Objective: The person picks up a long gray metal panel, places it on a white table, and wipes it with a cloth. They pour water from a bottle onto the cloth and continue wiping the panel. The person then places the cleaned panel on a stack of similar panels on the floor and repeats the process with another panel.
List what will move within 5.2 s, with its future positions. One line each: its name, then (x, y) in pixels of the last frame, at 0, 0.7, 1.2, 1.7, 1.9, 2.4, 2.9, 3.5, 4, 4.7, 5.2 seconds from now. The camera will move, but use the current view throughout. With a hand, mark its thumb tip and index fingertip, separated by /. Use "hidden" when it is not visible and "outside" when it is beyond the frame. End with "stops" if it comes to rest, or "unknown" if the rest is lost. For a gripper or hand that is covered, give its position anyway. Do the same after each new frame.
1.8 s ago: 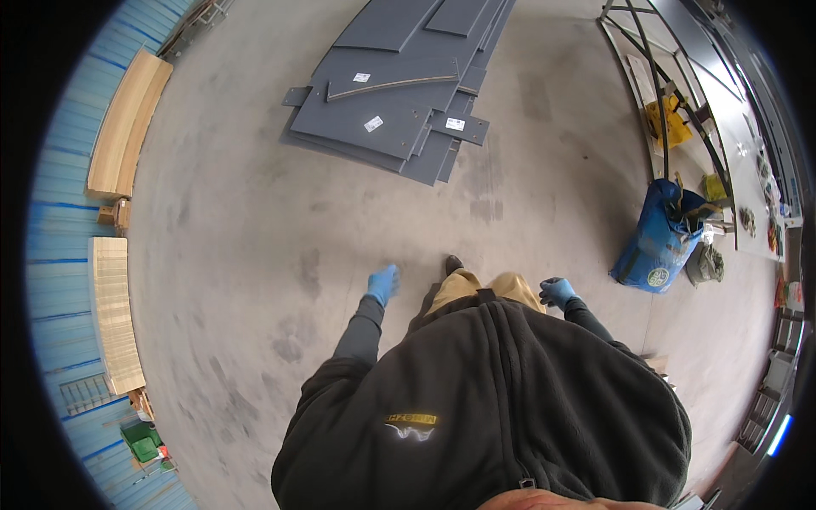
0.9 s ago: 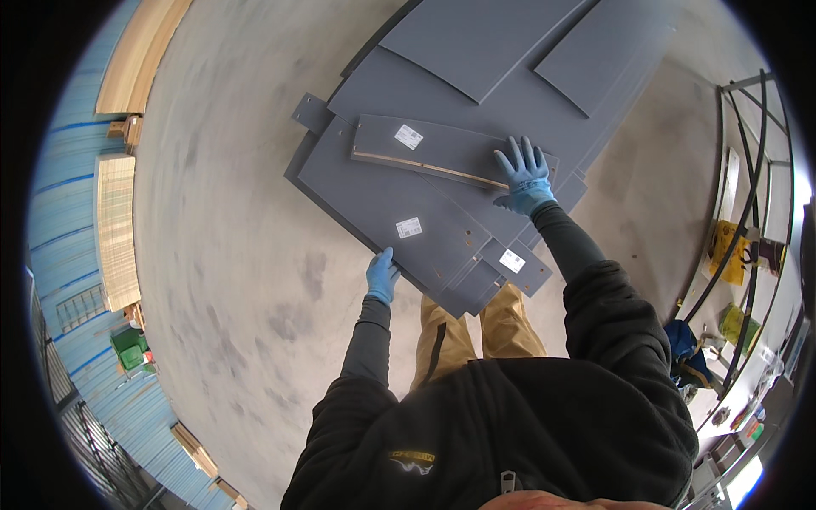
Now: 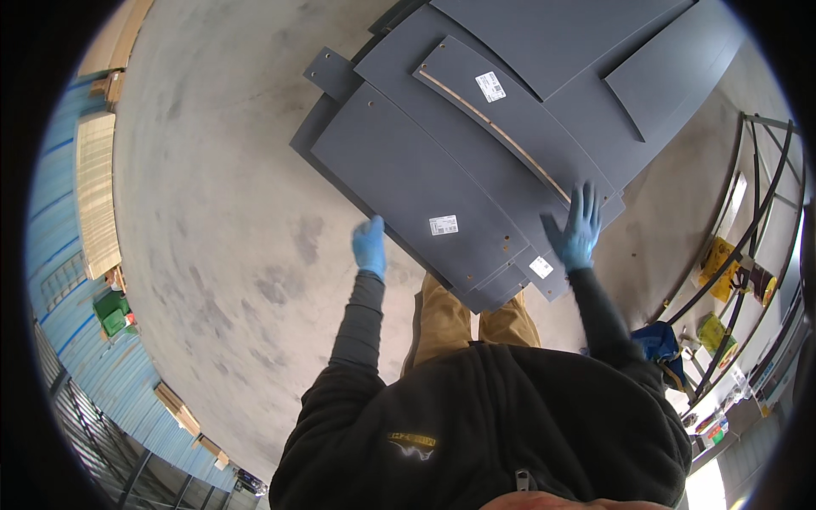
long narrow gray panel: (546, 272) (546, 272) (546, 272) (546, 272) (546, 272) (546, 272) (437, 177) (424, 183) (421, 189) (406, 188) (449, 256)
wide gray panel with label: (414, 198) (421, 205) (422, 209) (447, 216) (486, 174) (530, 126) stops
plain gray rectangular panel: hidden hidden hidden hidden (431, 209) (431, 209) (431, 209) (402, 202) (381, 216) (499, 144) (503, 138)
left hand: (377, 215)/(377, 223) (345, 135)/(321, 132) (345, 133)/(324, 135) (343, 135)/(333, 144) (387, 89)/(374, 97) (442, 45)/(412, 38) (375, 148)/(367, 147) (401, 215)/(387, 222) (362, 237)/(370, 242) (467, 141)/(463, 147) (451, 152)/(422, 150)
right hand: (547, 217)/(577, 189) (491, 259)/(493, 262) (490, 272)/(487, 268) (522, 289)/(522, 283) (568, 249)/(568, 246) (610, 203)/(613, 218) (558, 262)/(565, 252) (523, 276)/(530, 280) (510, 284)/(518, 286) (521, 304)/(528, 308) (537, 327)/(541, 330)

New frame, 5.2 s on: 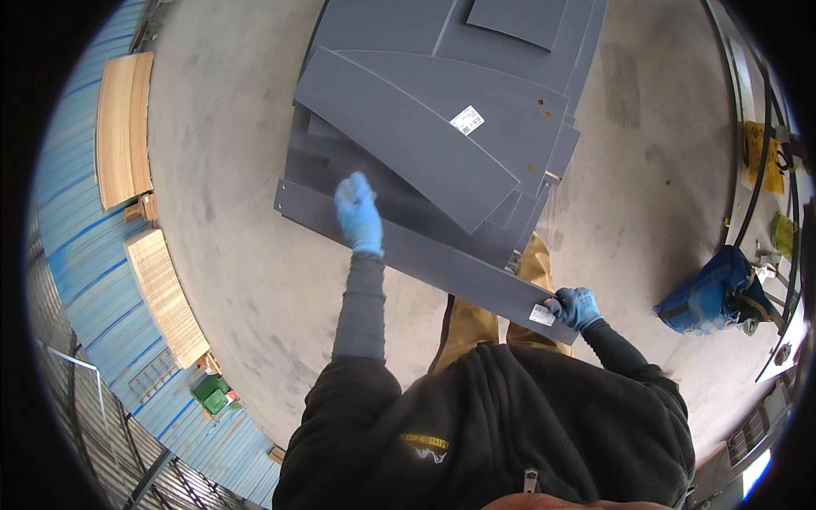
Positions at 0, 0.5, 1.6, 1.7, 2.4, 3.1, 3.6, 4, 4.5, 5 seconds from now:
long narrow gray panel: (427, 260) (415, 258) (730, 269) (730, 253) (757, 245) (760, 265) (753, 267) (738, 261) stops
crumpled beige cloth: hidden hidden hidden hidden (785, 351) hidden (805, 307) (776, 375) (787, 355) (780, 367)
left hand: (358, 177)/(349, 184) (341, 261)/(356, 240) (785, 262)/(776, 269) (792, 257)/(784, 264) unknown
right hand: (546, 303)/(559, 304) (557, 331)/(570, 325) (751, 378)/(745, 380) (767, 375)/(764, 376) (783, 341)/(783, 348) unknown

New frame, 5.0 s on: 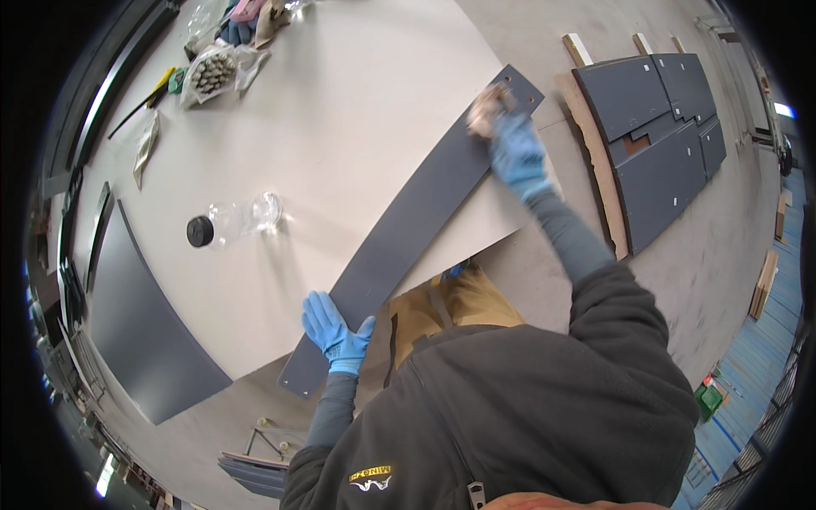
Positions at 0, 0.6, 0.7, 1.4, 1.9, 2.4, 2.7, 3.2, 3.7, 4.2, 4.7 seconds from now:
long narrow gray panel: (413, 217) (393, 245) (391, 247) (393, 241) (395, 237) (397, 237) (396, 237) (382, 247) (355, 274) (346, 288) (341, 275)
crumpled beige cloth: (490, 110) (471, 119) (447, 152) (481, 121) (481, 119) (480, 121) (479, 116) (405, 179) (300, 408) (396, 186) (290, 396)
right hand: (499, 129)/(504, 104) (456, 165)/(450, 137) (446, 187)/(446, 159) (477, 149)/(485, 115) (466, 160)/(480, 115) (464, 157)/(476, 111) (465, 147)/(477, 112) (409, 206)/(397, 180) (314, 406)/(308, 403) (392, 197)/(397, 178) (304, 406)/(292, 399)

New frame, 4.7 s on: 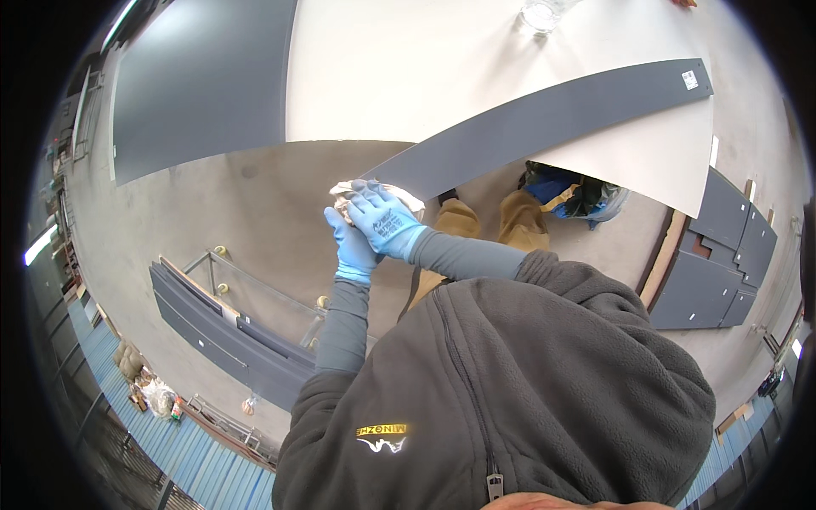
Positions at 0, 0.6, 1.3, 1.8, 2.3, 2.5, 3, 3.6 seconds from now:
long narrow gray panel: (523, 124) (527, 123) (552, 112) (548, 110) (549, 108) (548, 109) (535, 116) (537, 114)
crumpled beige cloth: (363, 195) (356, 183) (628, 88) (628, 83) (628, 82) (628, 81) (576, 75) (456, 125)
left hand: (324, 212)/(369, 190) (331, 216)/(380, 192) (375, 191)/(382, 189) (377, 192)/(385, 191) (377, 192)/(387, 190) (378, 192)/(387, 188) (378, 191)/(391, 188) (355, 185)/(388, 182)
right hand: (360, 223)/(350, 206) (359, 214)/(347, 193) (598, 100)/(632, 84) (592, 88)/(636, 82) (595, 86)/(636, 81) (596, 88)/(634, 83) (566, 96)/(570, 71) (450, 168)/(426, 148)

